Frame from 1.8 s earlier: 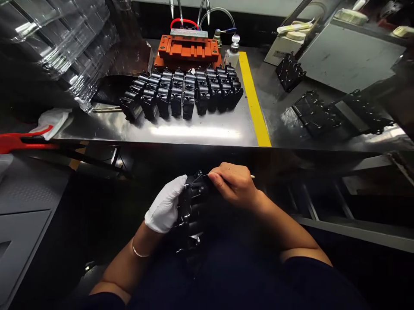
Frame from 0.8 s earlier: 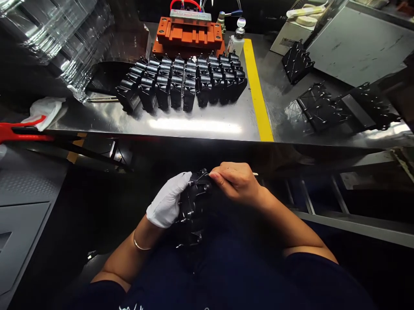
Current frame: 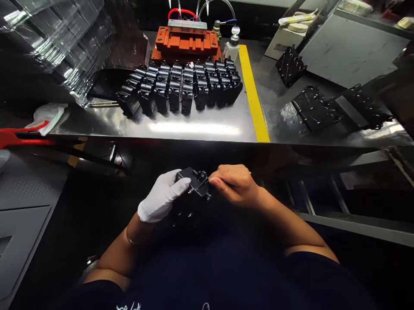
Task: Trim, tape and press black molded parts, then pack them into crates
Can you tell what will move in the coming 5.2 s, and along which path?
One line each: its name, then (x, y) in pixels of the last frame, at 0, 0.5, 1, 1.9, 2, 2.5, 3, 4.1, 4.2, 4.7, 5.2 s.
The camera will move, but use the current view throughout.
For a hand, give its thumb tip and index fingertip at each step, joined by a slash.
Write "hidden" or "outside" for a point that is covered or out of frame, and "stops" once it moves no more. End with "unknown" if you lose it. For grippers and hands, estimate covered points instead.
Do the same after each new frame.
black molded plastic part: (193, 189) (195, 196) (186, 161) (189, 165) (190, 167) (198, 216) (197, 214) (200, 213) stops
slim trimming knife: (224, 177) (222, 186) hidden hidden hidden (218, 183) (213, 185) (213, 183) (212, 183) (211, 184) (215, 185)
left hand: (190, 177)/(192, 181) (195, 189)/(191, 194) (185, 164)/(184, 161) (188, 171)/(192, 164) (190, 176)/(195, 171) (194, 215)/(188, 223) (195, 214)/(186, 219) (199, 215)/(186, 221) (198, 214)/(185, 220) (198, 212)/(184, 218) (199, 212)/(190, 220)
right hand: (211, 181)/(210, 187) (213, 195)/(223, 204) (207, 164)/(205, 159) (212, 166)/(205, 161) (221, 157)/(209, 155) (209, 196)/(213, 203) (210, 194)/(215, 202) (209, 192)/(211, 199) (209, 193)/(210, 199) (207, 192)/(209, 198) (212, 196)/(218, 206)

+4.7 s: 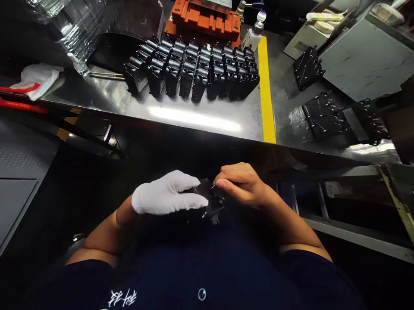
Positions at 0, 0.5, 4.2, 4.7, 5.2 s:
slim trimming knife: (222, 177) (225, 179) (215, 183) (181, 130) (102, 88)
red air blow gun: (8, 102) (8, 102) hidden (136, 185) (93, 192)
right hand: (219, 184)/(217, 191) (225, 188)/(226, 199) (210, 177)/(212, 182) (168, 127)/(166, 130) (131, 134)/(121, 122)

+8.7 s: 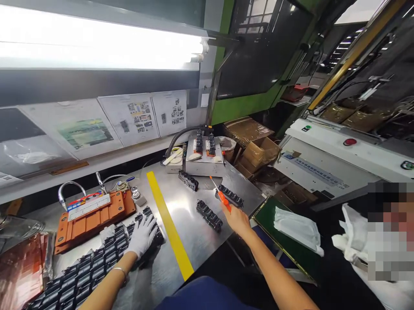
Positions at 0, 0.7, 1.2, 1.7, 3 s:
red air blow gun: (224, 201) (208, 225) (211, 258) (233, 269) (173, 272)
left hand: (154, 228)/(155, 220) (155, 228)/(156, 220) (175, 192)/(176, 183) (184, 187)/(182, 190) (72, 275)/(62, 271)
right hand: (221, 203)/(226, 212) (205, 226)/(210, 236) (206, 258)/(213, 271) (231, 271)/(235, 285) (170, 278)/(182, 283)

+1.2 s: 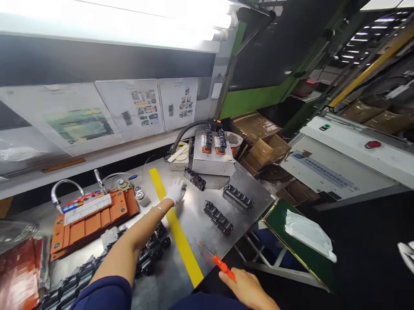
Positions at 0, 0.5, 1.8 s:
red air blow gun: (224, 269) (249, 281) (186, 288)
left hand: (182, 192)/(182, 183) (191, 187)/(188, 190) (69, 290)/(57, 285)
right hand: (221, 270)/(226, 283) (248, 285)/(251, 298) (183, 297)/(195, 299)

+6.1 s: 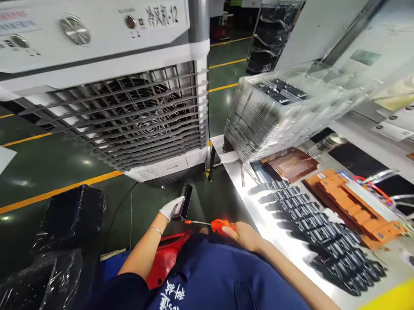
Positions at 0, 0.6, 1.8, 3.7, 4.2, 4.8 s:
red air blow gun: (223, 226) hidden (209, 228) outside outside (240, 251)
black molded plastic part: (184, 202) (179, 198) (187, 196) hidden outside outside
black molded plastic part: hidden (353, 274) (353, 274) (353, 274) (309, 271) (191, 216)
left hand: (185, 197)/(188, 201) (181, 188)/(186, 195) (188, 194)/(186, 188) unknown

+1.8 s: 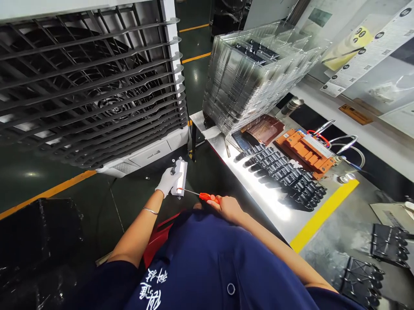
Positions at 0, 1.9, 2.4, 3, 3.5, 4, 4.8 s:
red air blow gun: (209, 199) (305, 285) (309, 273) (238, 209) (222, 203) (217, 207) (241, 210)
black molded plastic part: (179, 177) hidden (318, 225) stops
black molded plastic part: (312, 198) (312, 198) (285, 207) (188, 195) (177, 196) (185, 195) (199, 194)
right hand: (209, 200)/(217, 204) (307, 288)/(301, 294) (307, 273)/(308, 288) (237, 213)/(242, 223) (220, 204)/(227, 216) (215, 209)/(223, 216) (241, 211)/(243, 221)

